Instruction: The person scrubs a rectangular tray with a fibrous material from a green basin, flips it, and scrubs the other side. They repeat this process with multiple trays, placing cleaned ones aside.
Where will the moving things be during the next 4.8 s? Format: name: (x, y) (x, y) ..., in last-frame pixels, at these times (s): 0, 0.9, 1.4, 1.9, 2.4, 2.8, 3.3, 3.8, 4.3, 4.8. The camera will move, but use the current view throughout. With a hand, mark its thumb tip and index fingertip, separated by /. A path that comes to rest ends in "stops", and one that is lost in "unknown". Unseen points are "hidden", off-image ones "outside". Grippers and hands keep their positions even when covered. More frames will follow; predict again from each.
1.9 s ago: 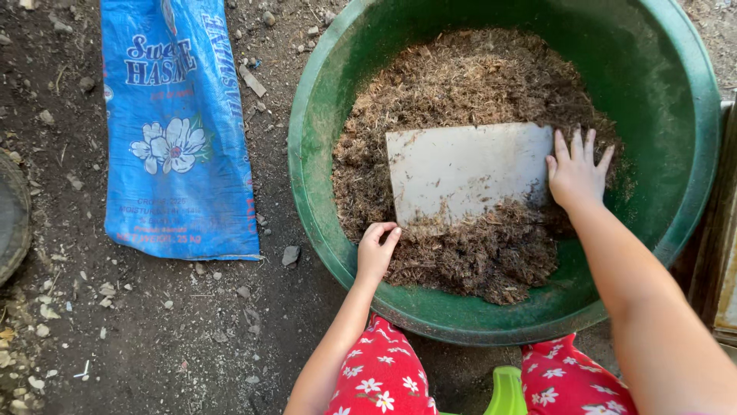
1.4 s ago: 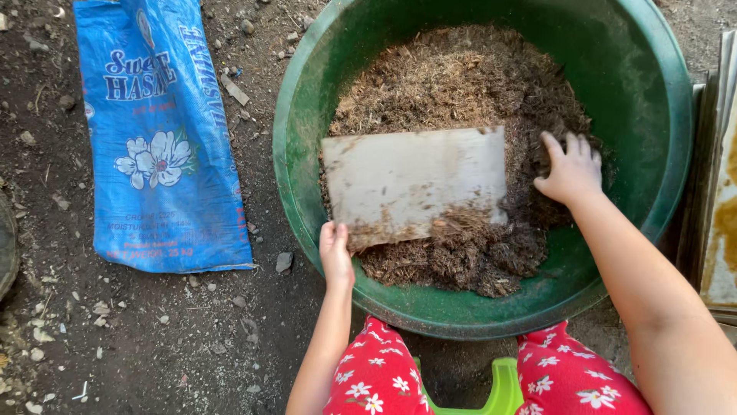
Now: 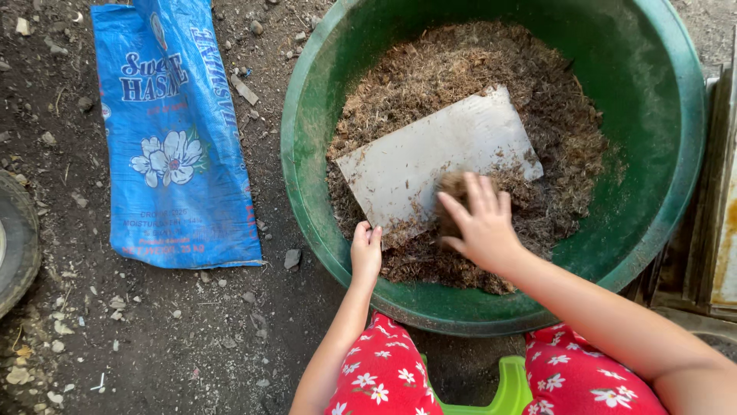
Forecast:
clump of brown fibrous material: (466, 196) (433, 243) (468, 241) (419, 198) (487, 118) (516, 143) (527, 194) (514, 222) (435, 262) (443, 256)
left hand: (379, 228)/(377, 227) (374, 222)/(375, 219) (361, 221)/(361, 215) (381, 225)/(366, 210) stops
right hand: (452, 245)/(445, 198) (425, 286)/(418, 243) (472, 258)/(446, 249) (416, 234)/(401, 203) (459, 139)/(455, 113) (490, 151)/(494, 123) (492, 206)/(517, 160) (485, 243)/(515, 189) (436, 290)/(413, 258) (448, 283)/(407, 262)

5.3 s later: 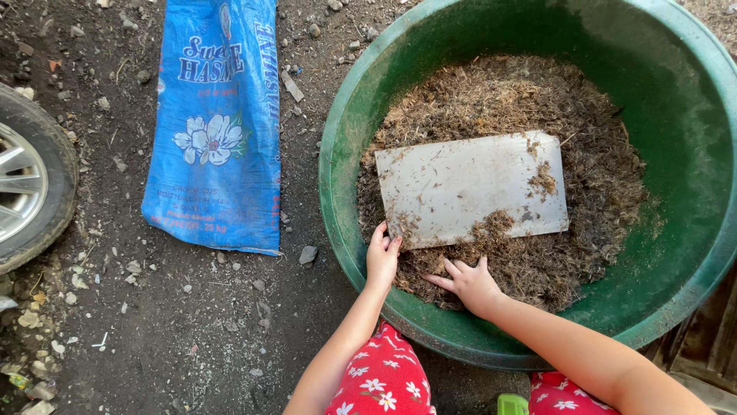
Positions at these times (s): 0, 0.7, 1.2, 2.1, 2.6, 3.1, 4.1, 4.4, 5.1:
clump of brown fibrous material: (463, 274) (465, 275) (484, 275) (431, 218) (550, 205) (570, 211) (540, 215) (510, 226) (410, 236)
left hand: (400, 235)/(386, 218) (399, 236)/(386, 219) (399, 236)/(387, 220) (387, 230)/(394, 227) (403, 243)/(397, 229) (403, 244)/(397, 230) (403, 245)/(398, 234) (403, 246)/(398, 234) (396, 244)/(390, 225)
right hand: (460, 292)/(424, 273) (463, 288)/(431, 274) (482, 290)/(456, 275) (401, 259)/(394, 220) (522, 199)/(548, 176) (545, 200)/(565, 176) (537, 213)/(533, 209) (516, 223)/(512, 212) (413, 241)/(395, 223)

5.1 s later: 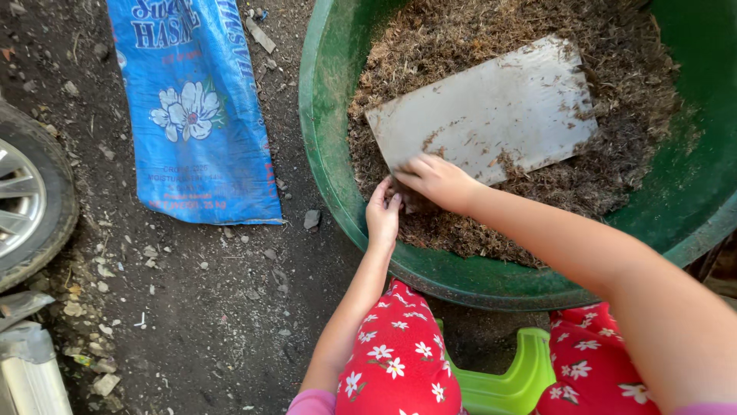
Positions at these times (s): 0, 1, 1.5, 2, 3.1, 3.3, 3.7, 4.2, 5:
rectangular metal tray: (481, 119) (472, 97) (295, 86) (259, 120) (318, 210) stops
grease-stained rectangular metal tray: outside outside outside outside outside outside outside outside (681, 97)
left hand: (400, 194)/(392, 174) (366, 131)/(362, 127) (218, 153)/(214, 150) (192, 210)/(183, 205) (323, 200)/(281, 194) (395, 204)/(366, 178) (394, 197)/(370, 172) (428, 196)/(419, 166) (532, 107)/(537, 101)
right hand: (416, 189)/(395, 172) (638, 182)/(643, 167) (640, 178)/(642, 176) (647, 180)/(647, 176) outside unknown

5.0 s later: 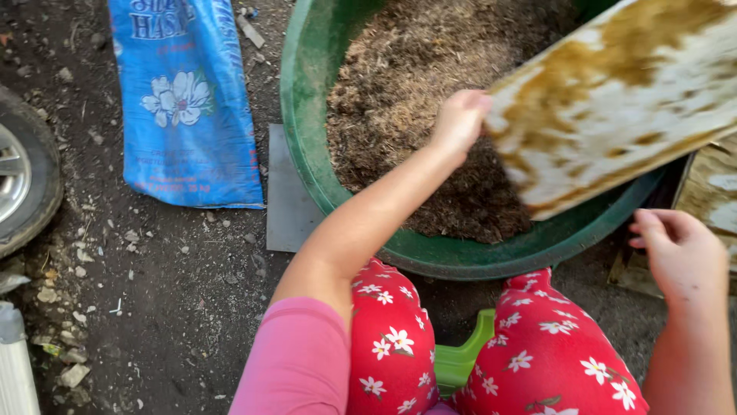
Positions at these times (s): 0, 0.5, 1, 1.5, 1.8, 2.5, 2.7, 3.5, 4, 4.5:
grease-stained rectangular metal tray: (616, 101) (372, 104) (434, 83) (442, 88) (417, 117) (414, 111) (406, 120) (413, 118) stops
clump of brown fibrous material: hidden (507, 139) (494, 172) (468, 154) (390, 146) (398, 135) (489, 70) (514, 123) (503, 126) (516, 175)
left hand: (485, 101)/(490, 97) (290, 110)/(296, 109) (356, 87)/(357, 84) (396, 155)/(389, 150) (375, 189)/(367, 175) (372, 185)/(352, 164) stops
right hand: (640, 215)/(638, 221) (486, 168)/(477, 119) (477, 206)/(468, 159) (460, 182)/(468, 128) (389, 193)/(369, 159) (400, 143)/(375, 126) (470, 86)/(472, 51) (486, 131)/(503, 93) (487, 135)/(483, 98) (478, 196)/(520, 140)

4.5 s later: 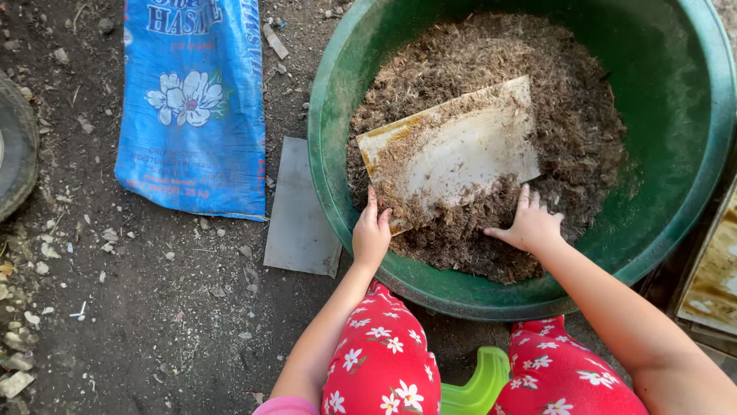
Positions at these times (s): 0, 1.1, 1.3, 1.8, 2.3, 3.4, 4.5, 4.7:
left hand: (388, 212)/(371, 187) (386, 206)/(369, 182) (386, 204)/(369, 180) (385, 202)/(369, 179) (386, 194)/(369, 171) (384, 214)/(367, 190) stops
right hand: (487, 233)/(530, 183) (486, 253)/(516, 213) (487, 253)/(516, 210) (488, 249)/(514, 204) (489, 231)/(517, 183) (486, 261)/(512, 221) (485, 262)/(515, 218) (484, 262)/(515, 214)

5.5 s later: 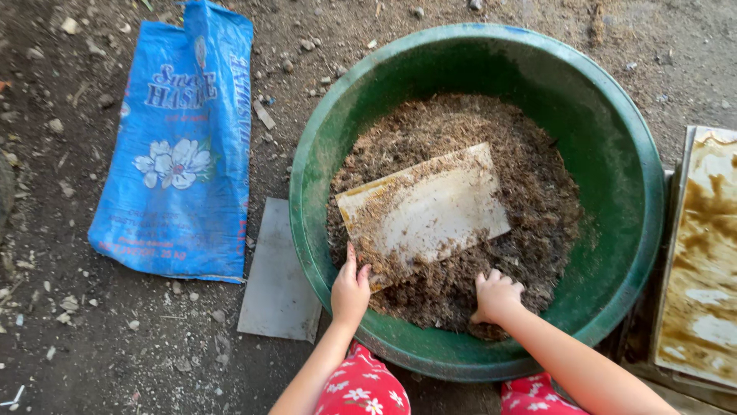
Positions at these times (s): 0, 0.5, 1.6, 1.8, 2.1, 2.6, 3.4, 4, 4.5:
clump of brown fibrous material: (495, 294) (495, 294) (495, 296) (495, 296) (501, 276) (395, 220) (490, 166) (412, 224) (541, 254)
left hand: (367, 267)/(350, 242) (367, 268)/(349, 243) (366, 271)/(349, 245) (366, 270)/(349, 245) (373, 266)/(351, 245) (378, 266)/(354, 246) (376, 267)/(354, 251) (368, 270)/(358, 254) (359, 250)/(345, 238)
right hand: (474, 323)/(485, 276) (473, 324)/(485, 276) (471, 327)/(485, 278) (471, 326)/(485, 278) (484, 305)/(487, 266) (379, 245)/(371, 216) (477, 184)/(466, 158) (424, 245)/(413, 224) (504, 266)/(532, 240)

